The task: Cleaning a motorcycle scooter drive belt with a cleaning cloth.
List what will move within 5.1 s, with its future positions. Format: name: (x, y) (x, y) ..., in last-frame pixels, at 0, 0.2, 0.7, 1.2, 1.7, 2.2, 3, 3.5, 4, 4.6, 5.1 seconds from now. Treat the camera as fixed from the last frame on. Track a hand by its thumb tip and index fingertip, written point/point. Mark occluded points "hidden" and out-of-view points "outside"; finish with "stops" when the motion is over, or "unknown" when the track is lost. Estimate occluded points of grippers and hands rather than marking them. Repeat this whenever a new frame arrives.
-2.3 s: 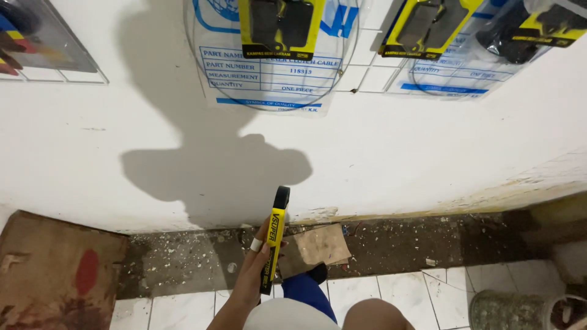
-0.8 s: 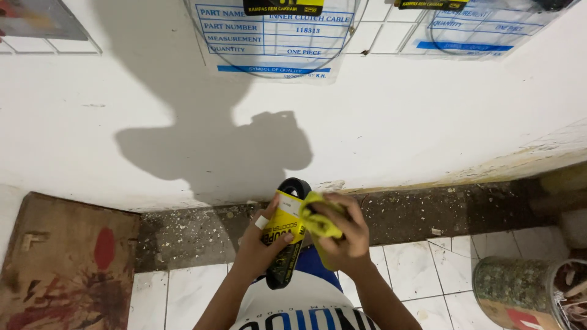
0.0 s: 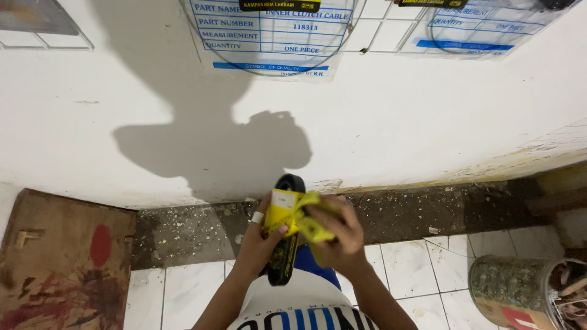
black drive belt in yellow sleeve: (283, 227) (268, 215) (277, 224) (268, 224) (269, 223) (267, 225) (297, 221) (303, 222) (285, 218) (290, 229) (284, 224)
yellow cleaning cloth: (315, 225) (298, 259) (305, 242) (295, 242) (297, 252) (299, 242) (324, 265) (327, 267) (323, 240) (328, 229) (311, 244)
left hand: (284, 230)/(270, 193) (267, 212)/(255, 186) (277, 221)/(263, 193) (268, 227)/(252, 193) (270, 227)/(253, 192) (268, 230)/(247, 194) (293, 231)/(266, 192) (294, 231)/(273, 194) (263, 221)/(276, 218) (272, 225)/(275, 207) (268, 224)/(276, 207)
right hand: (306, 225)/(308, 212) (292, 267)/(287, 251) (295, 245)/(293, 227) (284, 246)/(287, 230) (287, 255)/(287, 237) (297, 238)/(295, 217) (309, 242)/(306, 212) (310, 242)/(309, 215) (316, 236)/(315, 215) (313, 234)/(322, 215) (296, 249)/(298, 226)

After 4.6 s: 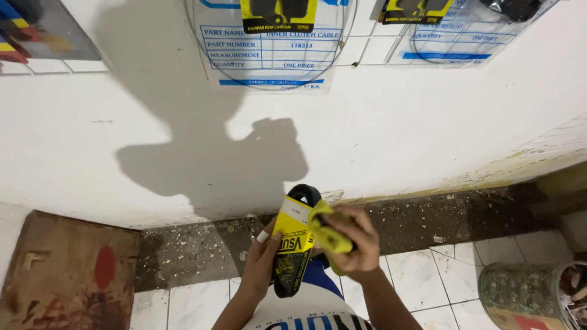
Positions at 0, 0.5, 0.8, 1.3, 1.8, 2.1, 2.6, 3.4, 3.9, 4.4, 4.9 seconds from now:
black drive belt in yellow sleeve: (293, 238) (288, 234) (241, 274) (212, 260) (287, 212) (281, 219) (284, 228) (278, 228) (280, 236) (283, 258) (308, 298)
yellow cleaning cloth: (330, 235) (315, 251) (310, 258) (318, 243) (314, 237) (297, 271) (301, 260) (300, 273) (304, 256) (336, 236) (317, 239)
left hand: (276, 235)/(278, 218) (272, 235)/(279, 218) (248, 261)/(258, 247) (207, 263)/(229, 249) (272, 211)/(278, 194) (266, 218)/(275, 206) (269, 229)/(274, 214) (262, 231)/(267, 217) (263, 237)/(266, 220) (268, 256)/(271, 231) (296, 287)/(309, 264)
right hand: (316, 241)/(323, 221) (300, 256)/(301, 233) (299, 271)/(294, 248) (312, 254)/(303, 230) (303, 246)/(308, 223) (292, 270)/(293, 260) (298, 262)/(299, 250) (297, 273)/(292, 262) (296, 261)/(297, 247) (330, 240)/(327, 217) (319, 253)/(312, 239)

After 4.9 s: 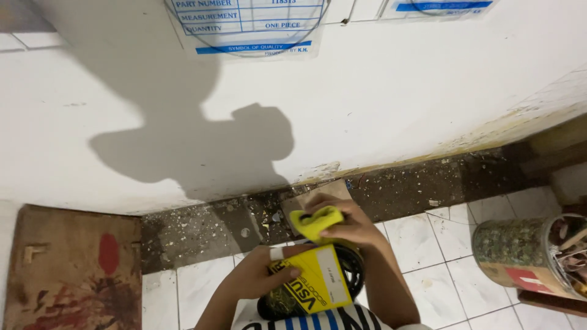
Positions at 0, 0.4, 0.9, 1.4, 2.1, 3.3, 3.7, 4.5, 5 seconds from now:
black drive belt in yellow sleeve: (310, 281) (292, 258) (266, 219) (309, 238) (294, 196) (300, 197) (311, 199) (289, 197) (283, 195)
yellow cleaning cloth: (316, 223) (336, 215) (338, 211) (341, 183) (358, 173) (327, 233) (337, 224) (316, 197) (309, 202)
left hand: (297, 272)/(309, 247) (275, 253)/(282, 230) (247, 227)/(243, 208) (288, 236)/(292, 212) (275, 199)/(271, 181) (291, 203)/(304, 209) (302, 229)/(310, 218) (273, 226)/(289, 225) (273, 226)/(277, 205)
right hand: (319, 237)/(311, 223) (332, 222)/(324, 204) (332, 216)/(328, 193) (343, 193)/(339, 173) (353, 177)/(357, 155) (322, 250)/(318, 215) (334, 235)/(342, 208) (324, 217)/(316, 186) (317, 226)/(311, 191)

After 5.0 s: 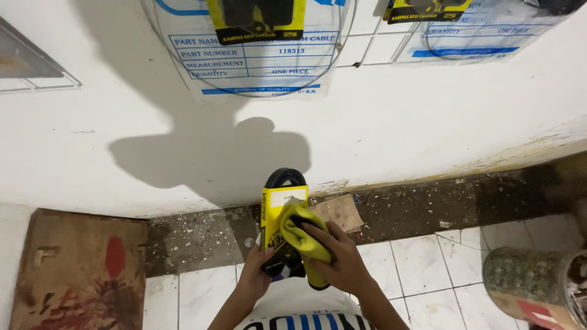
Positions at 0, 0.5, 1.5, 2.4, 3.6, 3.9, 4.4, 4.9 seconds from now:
black drive belt in yellow sleeve: (283, 221) (286, 220) (297, 225) (272, 204) (276, 206) (275, 213) (276, 215) (282, 214)
yellow cleaning cloth: (305, 236) (302, 268) (312, 266) (287, 246) (292, 245) (294, 251) (292, 253) (301, 245)
left hand: (271, 253)/(276, 230) (280, 252)/(279, 237) (289, 254)/(280, 224) (268, 236)/(256, 211) (264, 236)/(255, 205) (265, 243)/(255, 214) (268, 244)/(255, 214) (274, 240)/(263, 210)
right hand: (312, 259)/(308, 224) (314, 290)/(299, 257) (320, 289)/(306, 257) (292, 266)/(281, 234) (302, 259)/(287, 236) (303, 263)/(289, 241) (300, 265)/(293, 245) (312, 258)/(300, 239)

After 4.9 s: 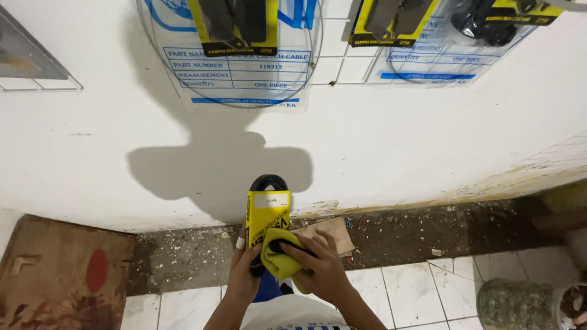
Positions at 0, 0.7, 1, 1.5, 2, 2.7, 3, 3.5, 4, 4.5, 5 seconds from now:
black drive belt in yellow sleeve: (268, 225) (267, 231) (275, 235) (267, 237) (255, 234) (249, 236) (246, 232) (255, 232) (264, 231) (277, 232) (272, 233)
yellow cleaning cloth: (283, 254) (292, 254) (345, 236) (275, 243) (266, 240) (261, 233) (253, 235) (263, 239) (292, 224) (284, 241) (274, 228)
left hand: (258, 249)/(250, 220) (249, 253)/(251, 233) (259, 258)/(256, 233) (255, 259)/(248, 238) (250, 254)/(246, 235) (243, 262)/(241, 243) (235, 256)/(234, 234) (252, 253)/(240, 227) (257, 259)/(248, 231) (260, 254)/(259, 229) (252, 254)/(254, 234)
right hand: (293, 268)/(282, 247) (300, 266)/(293, 242) (343, 240)/(349, 219) (261, 289)/(280, 235) (263, 285)/(273, 249) (282, 254)/(275, 239) (270, 280)/(265, 243) (270, 275)/(262, 255) (286, 262)/(285, 233) (289, 275)/(282, 260) (283, 263)/(274, 250)

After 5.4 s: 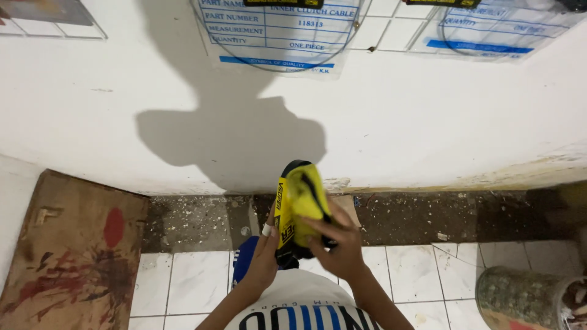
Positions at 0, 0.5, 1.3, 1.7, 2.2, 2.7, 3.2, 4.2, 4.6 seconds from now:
black drive belt in yellow sleeve: (293, 213) (287, 207) (280, 207) (280, 205) (283, 204) (284, 206) (283, 207) (300, 207) (288, 214)
yellow cleaning cloth: (308, 204) (306, 211) (301, 210) (301, 207) (304, 207) (306, 208) (304, 210) (290, 223) (291, 214)
left hand: (272, 227)/(278, 203) (266, 224)/(272, 200) (260, 222)/(266, 198) (260, 220)/(267, 196) (263, 220)/(269, 197) (265, 221)/(270, 197) (264, 223)/(269, 199) (274, 226)/(281, 205) (263, 231)/(276, 221)
right hand: (307, 237)/(303, 220) (317, 244)/(306, 229) (311, 243)/(300, 227) (311, 242)/(301, 225) (311, 241)/(302, 225) (314, 241)/(305, 225) (313, 244)/(303, 228) (295, 254)/(296, 250) (294, 245)/(296, 241)

